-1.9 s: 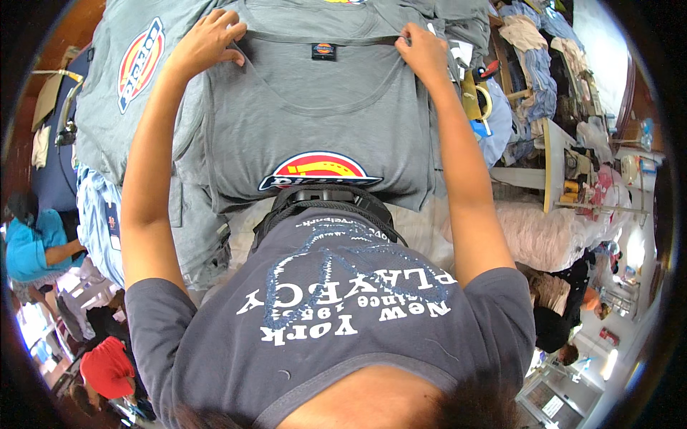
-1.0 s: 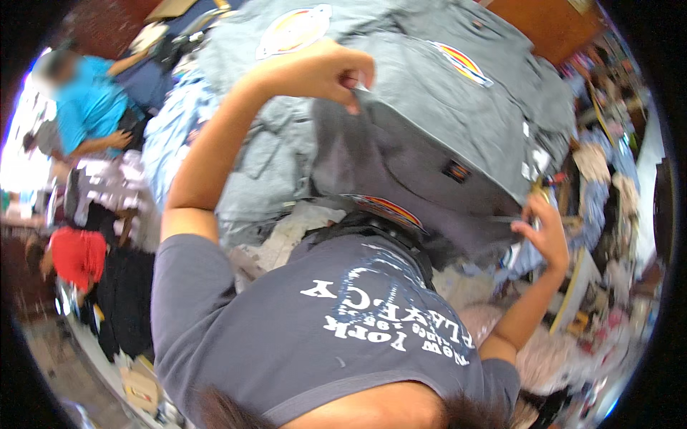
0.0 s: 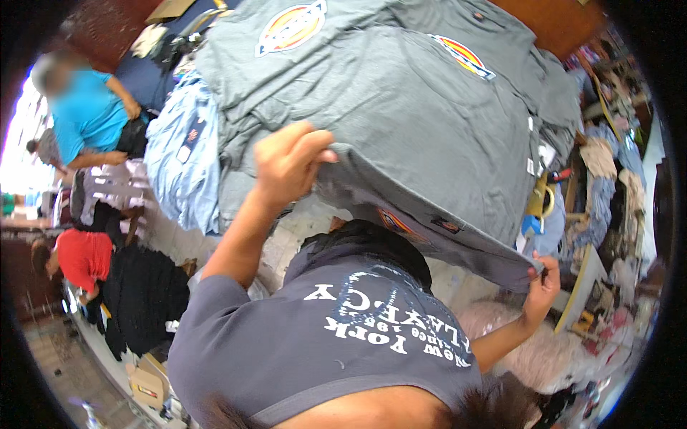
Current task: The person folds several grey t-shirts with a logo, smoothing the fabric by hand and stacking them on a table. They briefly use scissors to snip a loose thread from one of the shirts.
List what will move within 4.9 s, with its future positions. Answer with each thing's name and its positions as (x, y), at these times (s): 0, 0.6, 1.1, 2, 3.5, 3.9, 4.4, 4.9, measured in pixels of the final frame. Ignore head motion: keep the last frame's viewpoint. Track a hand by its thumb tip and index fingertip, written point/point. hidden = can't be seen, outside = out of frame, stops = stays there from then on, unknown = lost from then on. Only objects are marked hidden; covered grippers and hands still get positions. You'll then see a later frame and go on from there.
grey Dickies logo tank top: (419, 220) (420, 169) (421, 165) (424, 166) (408, 175) (409, 175) (442, 183) (441, 179)
left hand: (337, 155)/(325, 140) (393, 54)/(383, 49) (396, 53)/(391, 52) (315, 170)/(307, 159) (278, 151)/(268, 155) (326, 136)/(333, 124) (517, 127)/(507, 138) (501, 117)/(489, 126)
right hand: (532, 268)/(539, 266) (514, 129)/(514, 126) (513, 125)/(515, 129) (485, 278)/(488, 268) (469, 277)/(474, 275) (465, 276)/(471, 279) (456, 278)/(462, 279) (511, 237)/(510, 238)

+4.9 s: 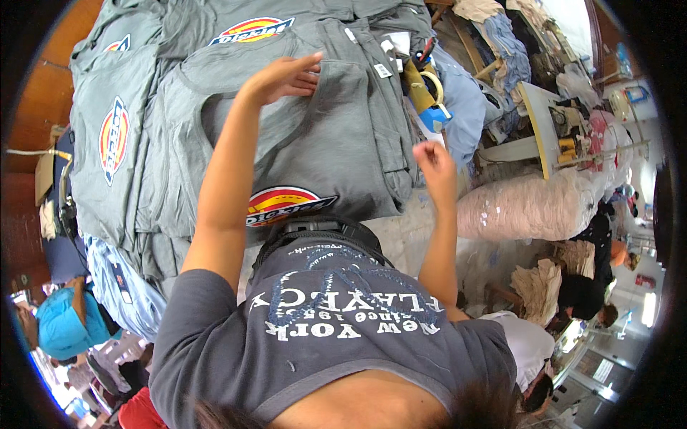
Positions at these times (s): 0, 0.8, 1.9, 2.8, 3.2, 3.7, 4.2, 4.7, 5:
grey Dickies logo tank top: (306, 156) (292, 162) (281, 158) (282, 154) (283, 150) (273, 154) (279, 149) stops
left hand: (314, 56)/(316, 70) (166, 122)/(168, 136) (205, 85)/(188, 85) (188, 83)/(186, 84) (194, 85)/(185, 85) (358, 176)/(358, 135) (356, 176)/(355, 132) (336, 153)/(337, 120) (203, 80)/(193, 79)
right hand: (415, 151)/(417, 151) (380, 55)/(363, 68) (325, 55)/(343, 51) (340, 49)/(347, 47) (340, 43)/(347, 40) (327, 50)/(338, 46) (327, 32)/(334, 34) (324, 40)/(338, 39) (325, 35)/(341, 34)

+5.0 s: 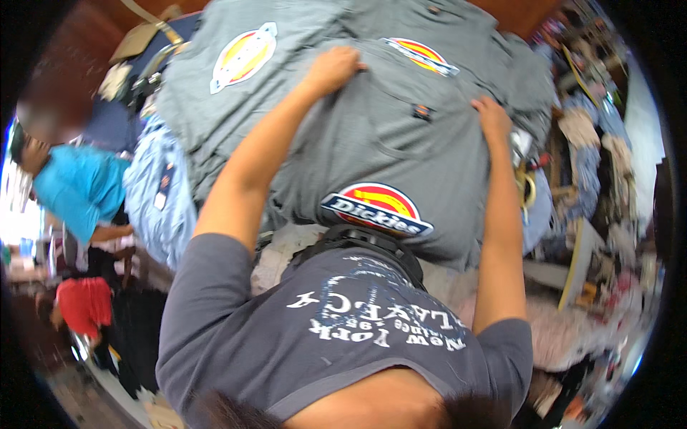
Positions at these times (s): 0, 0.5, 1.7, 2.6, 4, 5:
grey Dickies logo tank top: (392, 172) (389, 160) (385, 162) (388, 173) (388, 174) (368, 169)
left hand: (366, 68)/(355, 61) (362, 64)/(347, 65) (355, 64)/(352, 56) (357, 64)/(339, 65) (278, 209)/(266, 212) (223, 142)/(217, 122)
right hand: (476, 101)/(485, 108) (477, 104)/(482, 110) (475, 103)/(478, 110) (476, 105)/(475, 111) (449, 270)/(456, 273) (400, 266)/(408, 252)

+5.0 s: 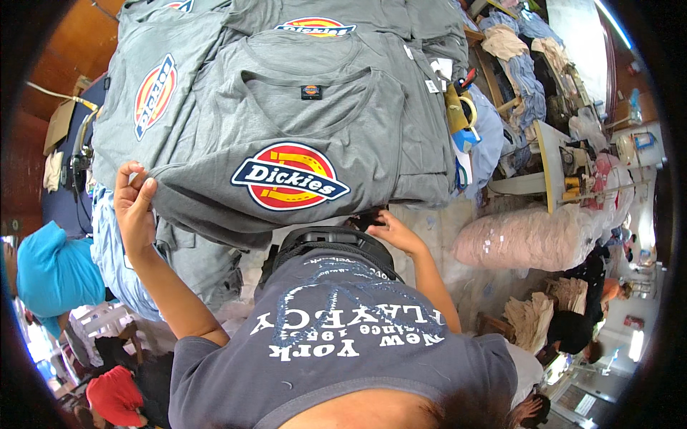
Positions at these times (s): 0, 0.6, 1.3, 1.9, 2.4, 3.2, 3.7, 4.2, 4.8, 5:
grey Dickies logo tank top: (295, 150) (290, 155) outside (314, 70) (315, 67) (314, 159) (319, 162) (331, 304) (311, 124) (313, 102)
left hand: (152, 182)/(141, 166) (141, 124)/(110, 73) unknown
right hand: (370, 230)/(374, 214) (395, 217)/(392, 213) outside (400, 74)/(403, 62) (379, 98)/(383, 76) (427, 236)/(429, 231) (431, 225)/(431, 231) (514, 355)/(525, 324) (476, 53)/(443, 43) (439, 138)/(441, 126)

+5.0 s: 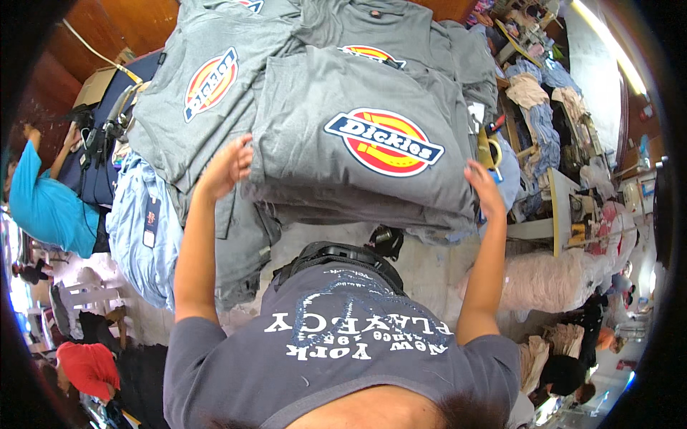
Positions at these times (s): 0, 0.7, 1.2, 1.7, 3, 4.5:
grey Dickies logo tank top: (365, 123) (363, 138) (306, 52) (244, 25) (207, 101) (207, 101)
grey Dickies logo shirt: (360, 209) (360, 209) (360, 209) (360, 209) (360, 209) (407, 138)
left hand: (243, 142)/(253, 137) (256, 193)/(256, 160) (168, 70)/(162, 30) (99, 5)/outside (190, 169)/(189, 148) (117, 18)/(113, 21)
right hand: (468, 171)/(470, 162) (491, 201)/(496, 192) (533, 115)/(537, 97) outside (363, 136)/(357, 125) (599, 105)/(595, 95)

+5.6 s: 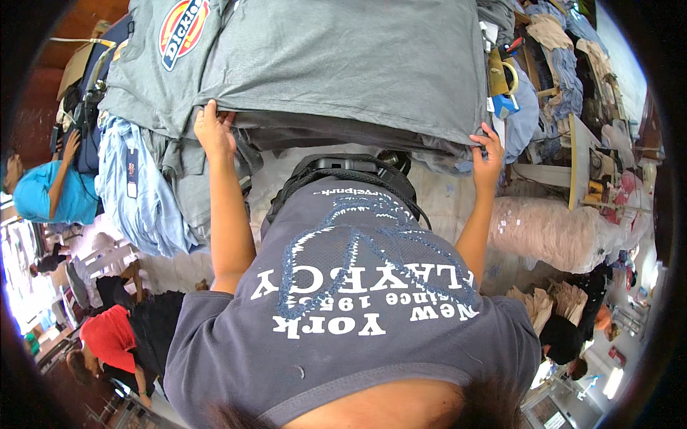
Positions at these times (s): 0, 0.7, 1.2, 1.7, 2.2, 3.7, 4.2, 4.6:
grey Dickies logo shirt: (349, 59) (360, 36) (355, 37) (354, 38) (344, 40) (352, 61) (357, 61) (373, 42)
left hand: (213, 100)/(214, 105) (207, 70)/(206, 66) (342, 101)/(338, 71) (289, 91)/(274, 64) (213, 79)/(199, 73) (301, 125)/(306, 115) (296, 108)/(296, 103) (306, 68)/(304, 66)
right hand: (476, 148)/(476, 139) (487, 94)/(491, 90) (385, 99)/(393, 75) unknown

